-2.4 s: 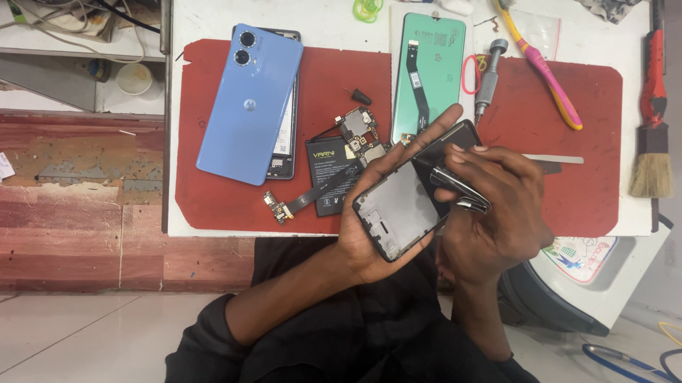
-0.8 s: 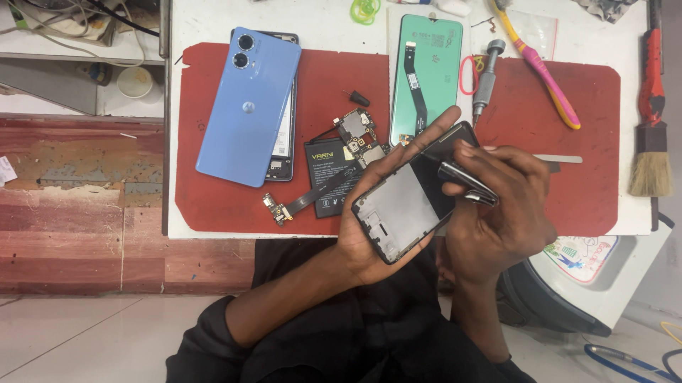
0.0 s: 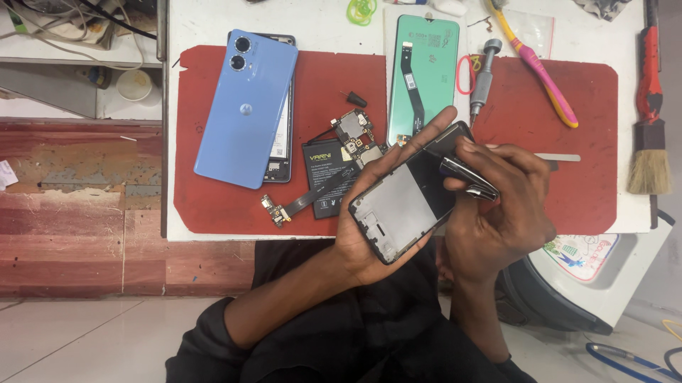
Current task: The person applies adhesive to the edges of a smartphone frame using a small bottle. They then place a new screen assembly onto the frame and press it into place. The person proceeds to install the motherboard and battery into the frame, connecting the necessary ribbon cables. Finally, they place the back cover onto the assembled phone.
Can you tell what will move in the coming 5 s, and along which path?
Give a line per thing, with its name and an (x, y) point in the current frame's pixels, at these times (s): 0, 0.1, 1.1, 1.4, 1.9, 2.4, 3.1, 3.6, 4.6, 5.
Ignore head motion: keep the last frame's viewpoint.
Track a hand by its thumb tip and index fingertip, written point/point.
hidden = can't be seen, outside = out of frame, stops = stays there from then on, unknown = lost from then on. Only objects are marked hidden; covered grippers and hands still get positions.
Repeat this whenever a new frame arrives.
black adhesive tube: (468, 178) (467, 180) (474, 174) (477, 173) (481, 169) (485, 168) (514, 165) (500, 166) (502, 164) (507, 161)
left hand: (391, 149)/(446, 125) (392, 146)/(446, 124) (394, 147)/(444, 129) (392, 148)/(445, 130) (392, 150)/(446, 130) (396, 150)/(447, 132) (396, 153)/(456, 135) stops
right hand: (466, 179)/(464, 151) (466, 179)/(465, 151) (468, 177)/(472, 148) (460, 163)/(478, 144) (465, 162)/(479, 144) (468, 158)/(484, 145) (497, 158)/(515, 135) (489, 160)/(501, 139) (483, 154)/(504, 136) (491, 150)/(507, 136)

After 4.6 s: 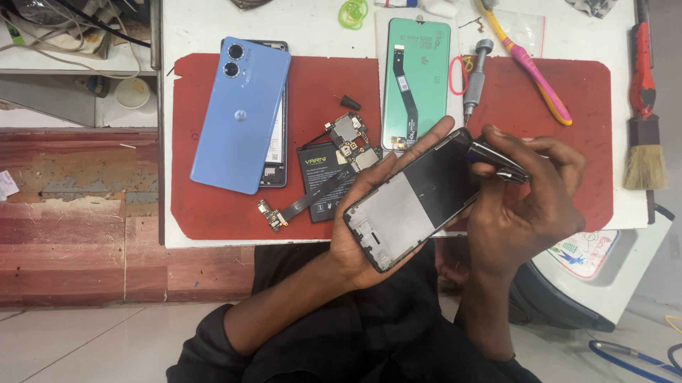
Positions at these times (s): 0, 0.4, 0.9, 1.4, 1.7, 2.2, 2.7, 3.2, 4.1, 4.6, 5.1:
right hand: (476, 152)/(496, 134) (484, 148)/(499, 133) (490, 157)/(498, 132) (494, 151)/(507, 129) (494, 155)/(506, 131) (491, 147)/(509, 126) (485, 149)/(507, 130) (490, 149)/(507, 136) stops

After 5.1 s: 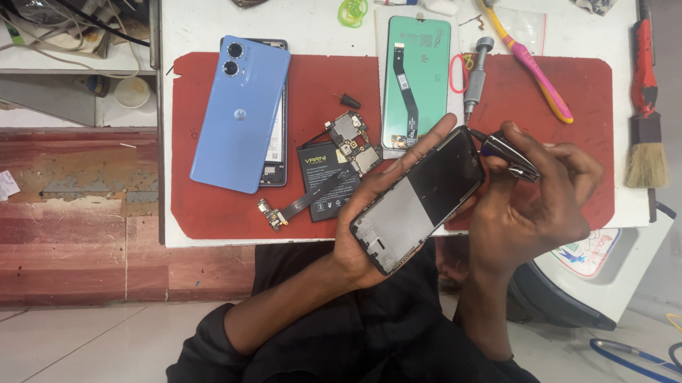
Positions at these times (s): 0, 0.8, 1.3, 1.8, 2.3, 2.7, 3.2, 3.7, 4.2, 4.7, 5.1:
black and silver phone frame: (418, 200) (417, 200) (416, 201) (416, 203) (416, 198) (418, 199) (420, 200) (416, 199) (379, 178) (253, 209) (154, 206)
black adhesive tube: (508, 156) (507, 160) (504, 163) (506, 165) (529, 174) (518, 167) (515, 168) (606, 169) (512, 240) (371, 266) (286, 227)
small black tube cap: (351, 102) (351, 102) (351, 102) (351, 102) (351, 102) (351, 102) (351, 102) (351, 102) (351, 102) (351, 102) (332, 86)
left hand: (392, 162)/(447, 127) (393, 170)/(443, 125) (396, 183)/(439, 125) (397, 188)/(439, 131) (387, 186)/(435, 118) (391, 186)/(437, 123) (397, 191)/(441, 126) (382, 182)/(424, 111) (459, 265)/(456, 208) (375, 258)/(351, 236) (292, 220)/(266, 201)
right hand: (495, 150)/(513, 136) (497, 157)/(514, 141) (489, 154)/(510, 142) (488, 156)/(517, 140) (509, 157)/(536, 141) (502, 148)/(522, 140) (509, 154)/(524, 139) (613, 180)/(618, 154) (536, 225)/(528, 220) (425, 155)/(423, 129) (345, 95)/(337, 79)

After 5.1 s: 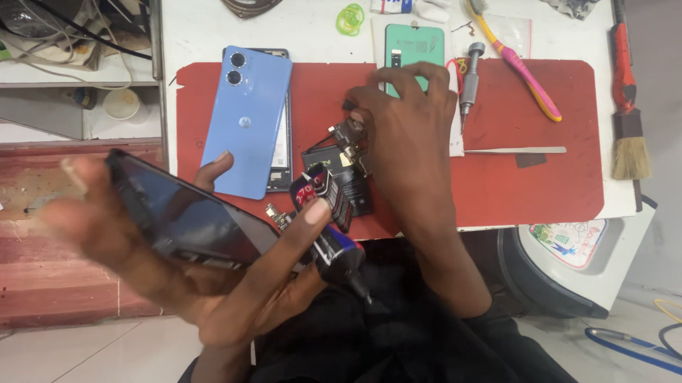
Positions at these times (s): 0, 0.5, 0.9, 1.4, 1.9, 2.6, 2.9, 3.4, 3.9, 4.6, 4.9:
black and silver phone frame: (194, 216) (249, 186) (297, 169) (313, 167) (315, 165) (321, 177) (347, 202) (311, 220) (298, 187) (321, 168) (314, 179)
black adhesive tube: (330, 232) (338, 187) (381, 179) (395, 177) (390, 174) (401, 196) (419, 258) (588, 114) (584, 120) stops
small black tube cap: (350, 105) (412, 161) (485, 207) (494, 207) (487, 202) (461, 238) (455, 322) (543, 91) (549, 93) stops
green-backed screen assembly: (413, 85) (413, 85) (413, 85) (413, 85) (413, 85) (413, 85) (413, 85) (413, 85) (413, 85) (435, 113) (438, 108)
left hand: (320, 229)/(302, 210) (351, 209)/(341, 168) (391, 190)/(383, 147) (408, 196)/(398, 149) (404, 196)/(393, 149) (425, 220)/(410, 171) (410, 292)/(413, 232) (283, 227)/(235, 109) (203, 169)/(232, 88) (251, 150)/(262, 80) (249, 155)/(260, 95)
right hand: (361, 114)/(354, 99) (407, 171)/(410, 153) (488, 214)/(493, 198) (498, 215)/(498, 199) (488, 211)/(491, 193) (441, 219)/(459, 186) (428, 233)/(407, 204) (620, 112)/(631, 110) (399, 125)/(452, 88) (425, 144)/(477, 103) (424, 133)/(465, 73)

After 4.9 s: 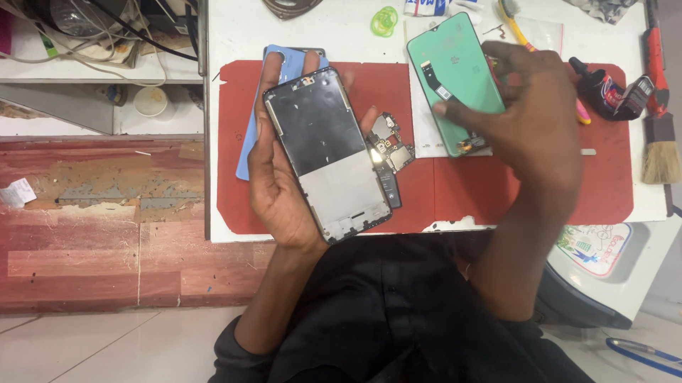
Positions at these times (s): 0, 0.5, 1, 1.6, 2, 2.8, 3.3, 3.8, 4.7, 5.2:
black and silver phone frame: (327, 154) (324, 158) (320, 161) (325, 165) (319, 160) (317, 144) (304, 133) (288, 127) (297, 131) (318, 135)
green-backed screen assembly: (456, 84) (427, 93) (428, 87) (449, 79) (525, 57) (594, 131) (473, 177) (458, 174) (439, 179) (471, 155)
left hand: (261, 127)/(273, 66) (262, 131)/(273, 69) (266, 132)/(272, 66) (268, 136)/(276, 71) (240, 132)/(264, 70) (252, 125)/(280, 61) (244, 139)/(242, 58) (251, 160)/(205, 46) (276, 162)/(225, 47) (312, 157)/(256, 33)
right hand: (441, 110)/(487, 46) (433, 100)/(468, 84) (403, 114)/(476, 28) (468, 77)/(482, 32) (518, 77)/(552, 53) (629, 196)/(576, 98) (449, 256)/(533, 158) (440, 252)/(518, 145) (431, 254)/(499, 143) (439, 230)/(519, 84)

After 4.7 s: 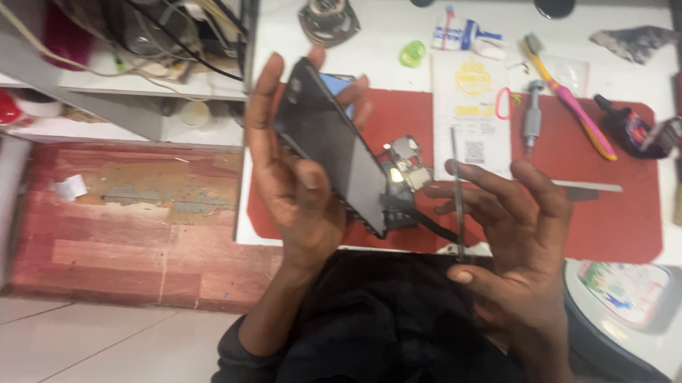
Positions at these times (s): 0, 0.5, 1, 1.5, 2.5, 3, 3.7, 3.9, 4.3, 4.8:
black and silver phone frame: (334, 147) (351, 152) (369, 172) (365, 160) (355, 163) (359, 165) (358, 167) (359, 168) (367, 163) (369, 166)
green-backed screen assembly: (458, 197) (487, 171) (468, 147) (407, 160) (389, 158) (383, 160) (382, 162) stops
left hand: (315, 171)/(279, 74) (346, 169)/(306, 63) (370, 192)/(322, 72) (375, 184)/(328, 83) (379, 188)/(325, 90) (382, 193)/(331, 93) (378, 193)/(328, 90) (380, 192)/(332, 84) (398, 208)/(351, 86) (403, 211)/(358, 94)
right hand: (448, 271)/(520, 171) (457, 245)/(539, 117) (440, 233)/(520, 107) (419, 253)/(453, 102) (400, 242)/(425, 102) (392, 248)/(418, 107) (396, 244)/(418, 110) (399, 245)/(421, 116) (397, 249)/(415, 134) (390, 242)/(398, 156)

